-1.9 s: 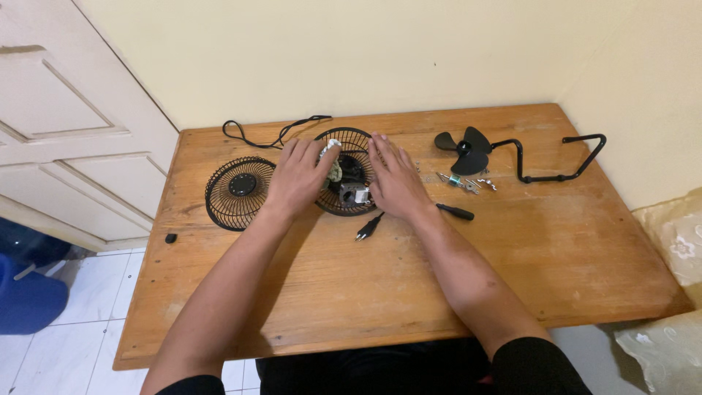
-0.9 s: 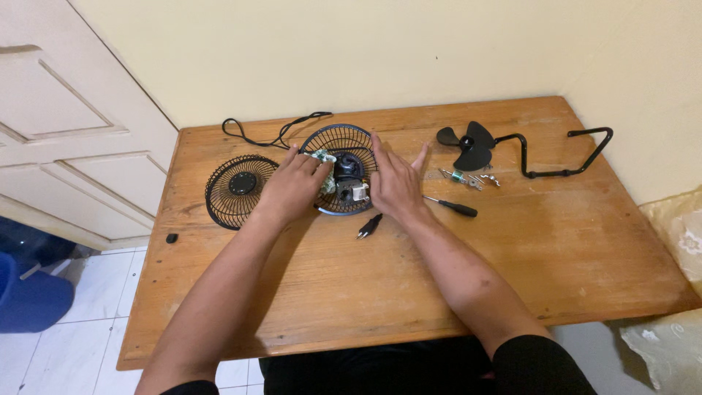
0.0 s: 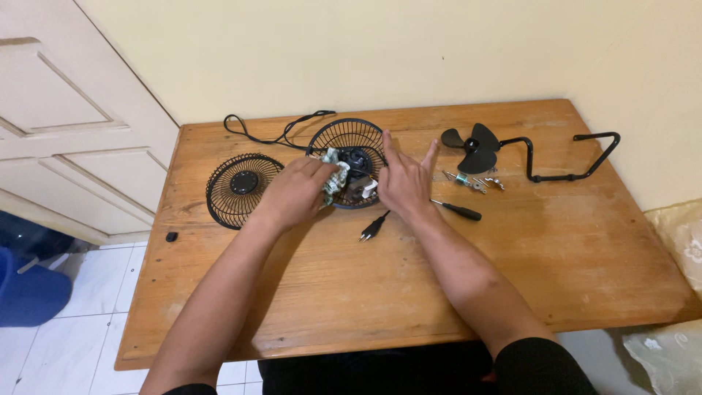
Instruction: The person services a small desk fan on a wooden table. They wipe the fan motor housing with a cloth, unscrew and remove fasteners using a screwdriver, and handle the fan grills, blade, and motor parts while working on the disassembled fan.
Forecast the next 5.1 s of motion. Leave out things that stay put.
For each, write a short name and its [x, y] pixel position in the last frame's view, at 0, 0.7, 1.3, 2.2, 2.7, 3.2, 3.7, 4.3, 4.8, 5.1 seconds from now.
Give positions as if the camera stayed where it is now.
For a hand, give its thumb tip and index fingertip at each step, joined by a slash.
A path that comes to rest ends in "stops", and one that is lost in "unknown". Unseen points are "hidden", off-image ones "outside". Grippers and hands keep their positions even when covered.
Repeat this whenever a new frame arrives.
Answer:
green and white checked cloth: [335, 174] [331, 179] [342, 157] [388, 125] [400, 120] [390, 126] [385, 131] [369, 183] [370, 184] [363, 189]
metal motor stator with white coil: [361, 189] [361, 189] [363, 188] [366, 186] [351, 158] stops
left hand: [321, 190]/[336, 167] [319, 179]/[318, 159] [340, 150]/[337, 127] [363, 191]/[355, 186] [343, 153]/[341, 150] [342, 161]/[313, 128] [345, 159]/[316, 142] [342, 153]/[319, 138] [335, 151]/[325, 139] [314, 141]/[324, 132]
right hand: [388, 167]/[388, 127] [389, 166]/[387, 129] [340, 197]/[355, 134] [394, 137]/[409, 105] [404, 130]/[422, 100] [394, 138]/[409, 110] [398, 151]/[398, 105] [372, 216]/[366, 188] [377, 211]/[362, 189] [374, 207]/[360, 192]

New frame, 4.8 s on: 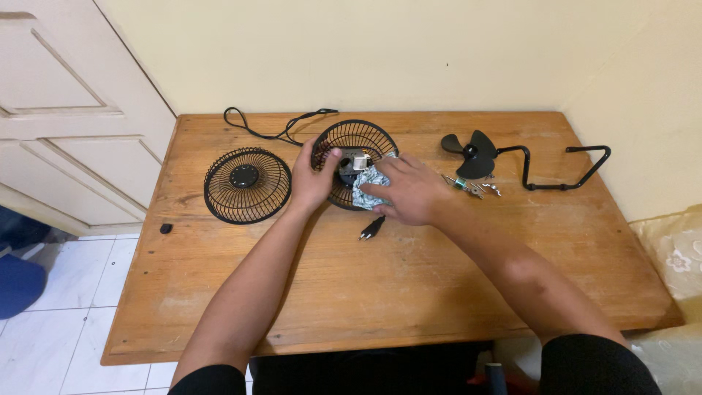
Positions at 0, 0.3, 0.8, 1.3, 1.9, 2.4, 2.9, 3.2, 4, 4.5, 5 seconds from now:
green and white checked cloth: [371, 184] [363, 189] [360, 191] [375, 161] [372, 185] [348, 194] [388, 143] [371, 127] [394, 162] [357, 200] [398, 164]
left hand: [337, 150]/[327, 137] [317, 138]/[326, 130] [315, 138]/[324, 130] [315, 143]/[320, 131] [315, 147]/[319, 132] [314, 150]/[320, 131] [313, 153]/[315, 128] [324, 157]/[319, 128] [326, 156]/[325, 133] [323, 154]/[322, 133] [331, 160]/[326, 136]
right hand: [377, 211]/[363, 189] [374, 208]/[360, 192] [377, 213]/[364, 203] [394, 168]/[375, 161] [393, 194]/[372, 187] [357, 212]/[343, 198] [408, 159]/[389, 141] [385, 141]/[364, 116] [400, 177]/[393, 156] [371, 219]/[354, 205] [411, 183]/[397, 163]

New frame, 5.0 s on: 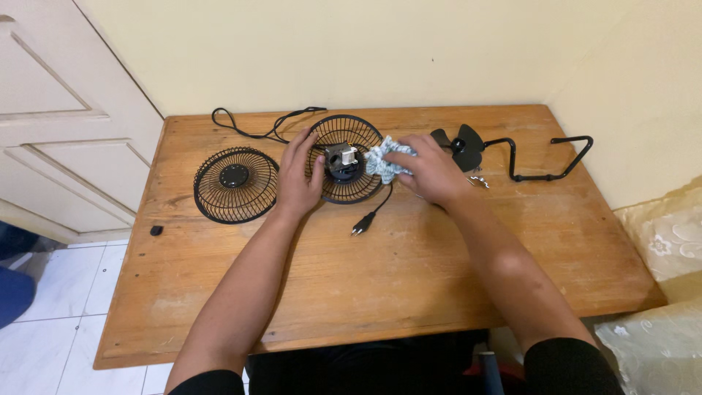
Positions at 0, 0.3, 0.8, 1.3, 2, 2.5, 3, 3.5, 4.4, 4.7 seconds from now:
green and white checked cloth: [387, 159] [422, 136] [432, 99] [398, 108] [404, 108] stops
green motor rotor with shaft: [448, 177] [448, 177] [448, 177] [448, 177] [448, 177] [448, 177] [448, 176] [450, 153] [371, 147] [357, 145]
left hand: [320, 157]/[315, 133] [325, 162]/[323, 141] [327, 164]/[328, 147] [321, 166]/[327, 149] [322, 167]/[330, 151] [327, 172]/[335, 156] [320, 174]/[322, 149] [327, 178]/[325, 145] [345, 176]/[335, 154] [343, 175]/[326, 149]
right hand: [401, 177]/[386, 159] [425, 128]/[438, 109] [439, 75]/[441, 71] [411, 107]/[427, 80] [407, 149]/[407, 140] [459, 168]/[459, 159] [445, 186]/[451, 171] [445, 161]/[454, 147] [369, 160]/[372, 139] [358, 154]/[358, 133]

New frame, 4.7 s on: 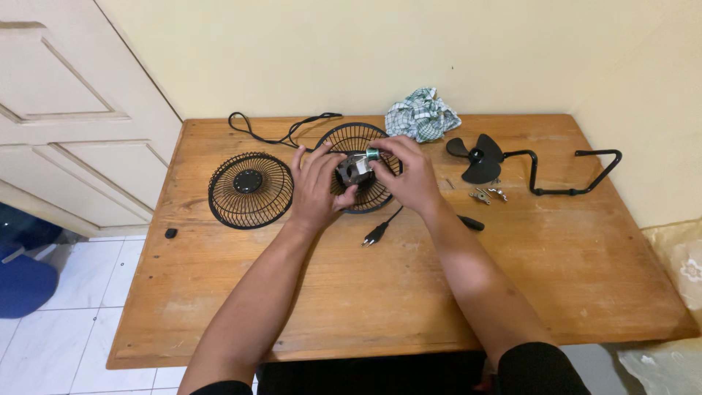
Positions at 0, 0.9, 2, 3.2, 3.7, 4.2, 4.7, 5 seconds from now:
metal motor stator with white coil: [354, 168] [350, 165] [351, 165] [359, 163] [363, 163] [366, 164] [363, 158] [366, 154]
green motor rotor with shaft: [372, 155] [360, 162] [359, 166] [366, 158] [366, 157] [369, 154] [364, 153] [362, 154]
left hand: [357, 184]/[340, 157] [357, 182]/[342, 150] [359, 182]/[345, 151] [362, 172]/[346, 170] [361, 168]/[351, 163] stops
right hand: [372, 163]/[373, 142] [371, 167]/[368, 154] [368, 164]/[365, 157] [372, 156]/[369, 151] [370, 155]/[369, 151] [374, 153]/[372, 149] [365, 176]/[363, 145] [368, 164]/[368, 137]

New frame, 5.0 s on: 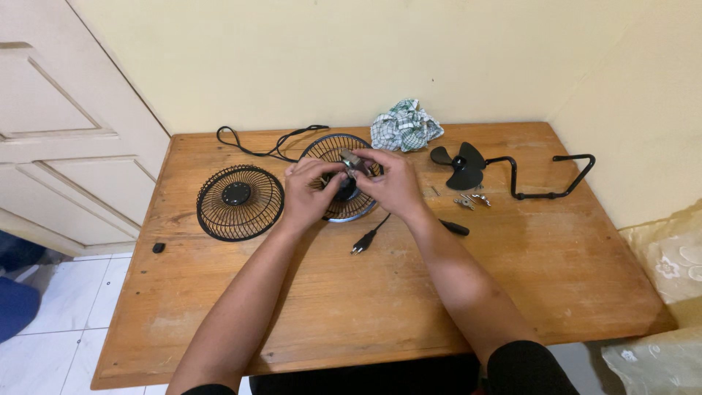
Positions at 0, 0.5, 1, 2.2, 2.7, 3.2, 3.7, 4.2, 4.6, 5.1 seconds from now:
metal motor stator with white coil: [352, 163] [353, 166] [347, 168] [353, 177] [351, 177] [341, 169] [341, 168] [340, 168] [335, 169] [340, 174]
green motor rotor with shaft: [349, 163] [353, 162] [347, 163] [355, 173] [375, 152] [381, 173] [381, 169] [381, 166] [378, 150] [344, 163]
left hand: [343, 178]/[340, 168] [340, 171]/[338, 152] [339, 166]/[336, 161] [345, 177]/[344, 169] [342, 175]/[344, 164] [333, 168]/[333, 155] [331, 167]/[333, 148] [332, 164]/[334, 147] [323, 158]/[333, 144] [330, 165]/[339, 151]
right hand: [355, 173]/[353, 147] [363, 168]/[359, 150] [358, 168]/[354, 151] [370, 164]/[355, 161] [387, 144]/[380, 141] [359, 184]/[356, 165] [349, 180]/[350, 165] [367, 177]/[367, 156] [380, 161]/[382, 138] [354, 171]/[352, 158]

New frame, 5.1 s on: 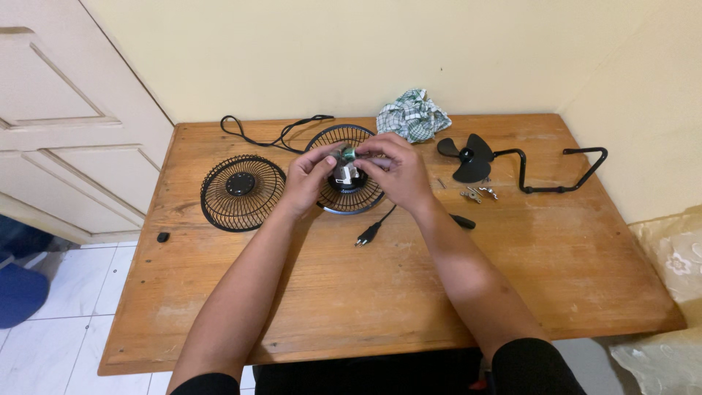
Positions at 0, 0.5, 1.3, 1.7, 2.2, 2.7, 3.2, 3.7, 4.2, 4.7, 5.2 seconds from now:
left hand: [335, 156]/[344, 142] [339, 159]/[346, 143] [339, 158]/[339, 153] [340, 160]/[343, 154] [343, 157]/[347, 148] [345, 162]/[342, 151] [344, 163]/[341, 150] [348, 164]/[344, 152] [347, 163]/[343, 152] [345, 167]/[341, 157] [342, 169]/[339, 158]
right hand: [359, 162]/[358, 149] [355, 164]/[354, 153] [364, 165]/[359, 144] [362, 164]/[355, 145] [363, 157]/[364, 141] [360, 162]/[360, 145] [358, 163]/[360, 148] [360, 160]/[361, 147] [359, 163]/[360, 148] [398, 148]/[398, 140] [443, 181]/[444, 174]

